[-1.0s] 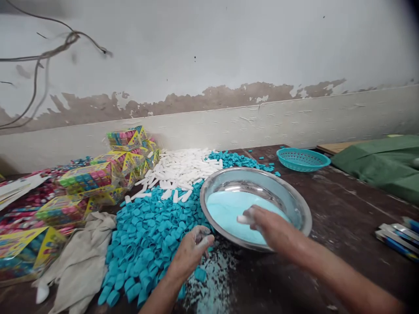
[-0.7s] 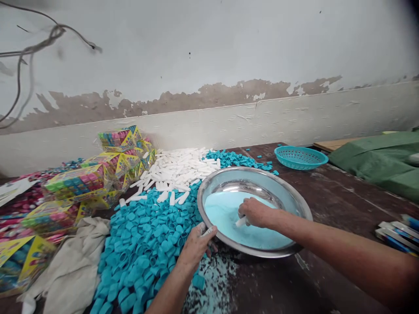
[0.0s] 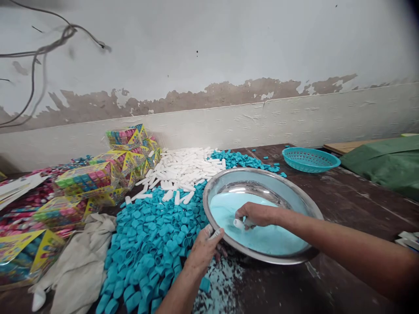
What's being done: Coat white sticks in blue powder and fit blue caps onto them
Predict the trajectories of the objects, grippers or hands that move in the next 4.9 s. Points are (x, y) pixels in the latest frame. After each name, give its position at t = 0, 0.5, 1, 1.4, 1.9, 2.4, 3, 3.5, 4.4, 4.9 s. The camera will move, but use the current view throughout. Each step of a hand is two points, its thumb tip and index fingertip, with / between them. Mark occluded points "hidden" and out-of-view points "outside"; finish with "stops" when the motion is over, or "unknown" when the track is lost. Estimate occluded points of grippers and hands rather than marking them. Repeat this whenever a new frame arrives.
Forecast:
white plastic stick: (239, 224) (235, 224) (233, 227) (244, 217) (245, 217) (240, 227) (163, 269) (165, 282) (204, 311) (209, 299)
blue plastic cap: hidden hidden hidden hidden hidden hidden hidden (212, 263) (209, 295) (208, 296)
left hand: (225, 229)/(225, 234) (225, 229)/(225, 234) (225, 229)/(225, 234) (223, 225)/(216, 214) (245, 221)/(249, 220) (244, 228)/(251, 222) (166, 265)/(170, 266) (168, 277)/(172, 276) outside (203, 311)/(206, 301)
right hand: (247, 226)/(243, 228) (243, 229)/(239, 230) (241, 231)/(238, 231) (251, 226)/(249, 225) (265, 224)/(244, 209) (270, 236)/(259, 226) (224, 260)/(210, 256) (219, 266)/(210, 264) (206, 301)/(215, 293) (204, 297)/(215, 291)

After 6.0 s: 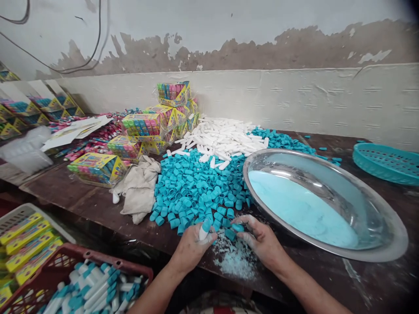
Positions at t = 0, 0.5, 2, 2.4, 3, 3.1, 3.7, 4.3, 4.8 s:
white plastic stick: (203, 234) (222, 243) hidden hidden hidden hidden hidden hidden hidden
white plastic stick: hidden hidden hidden (223, 164) (233, 183) (255, 215) (295, 206) (268, 203) (271, 205)
blue plastic cap: (238, 228) (230, 238) hidden hidden hidden hidden hidden hidden hidden
left hand: (217, 233)/(215, 238) (231, 247)/(231, 248) (153, 226)/(155, 213) (224, 167)/(222, 163) (233, 185)/(231, 190) (250, 216)/(248, 215) (268, 199)/(260, 201) stops
right hand: (239, 232)/(235, 226) (232, 248)/(233, 247) unknown

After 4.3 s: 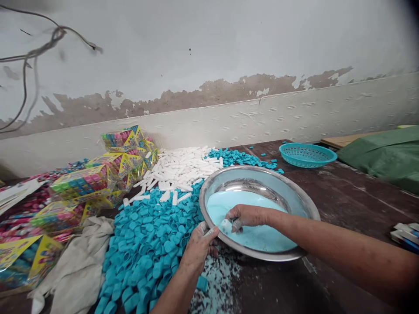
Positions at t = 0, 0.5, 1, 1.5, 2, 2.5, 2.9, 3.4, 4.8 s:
white plastic stick: (227, 226) (231, 226) (243, 225) (233, 217) (236, 205) (221, 236) (209, 301) (171, 297) (163, 294)
left hand: (221, 226)/(219, 225) (220, 226)/(218, 226) (220, 226)/(218, 225) (215, 224)/(209, 223) (237, 214)/(241, 210) (228, 242)/(230, 239) (216, 299)/(224, 292) (179, 299)/(184, 290) (168, 296)/(171, 291)
right hand: (233, 230)/(234, 231) (240, 230)/(241, 234) (247, 226)/(246, 230) (238, 223)/(236, 222) (255, 211)/(240, 207) (335, 211)/(320, 209) (316, 284)/(313, 276) (225, 280)/(217, 279) (198, 256)/(194, 256)

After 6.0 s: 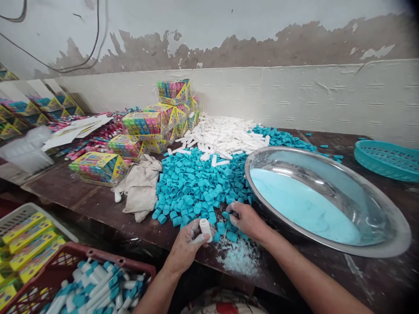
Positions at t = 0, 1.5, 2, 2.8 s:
white plastic stick: (206, 230) (232, 256) (234, 254) (191, 235)
blue plastic cap: (227, 215) (243, 250) (243, 251) (197, 226)
left hand: (211, 234)/(213, 232) (238, 263)/(234, 255) (230, 260)/(231, 252) (202, 234)/(200, 235)
right hand: (232, 217)/(227, 215) (244, 255)/(249, 253) (242, 255)/(247, 253) (224, 228)/(219, 226)

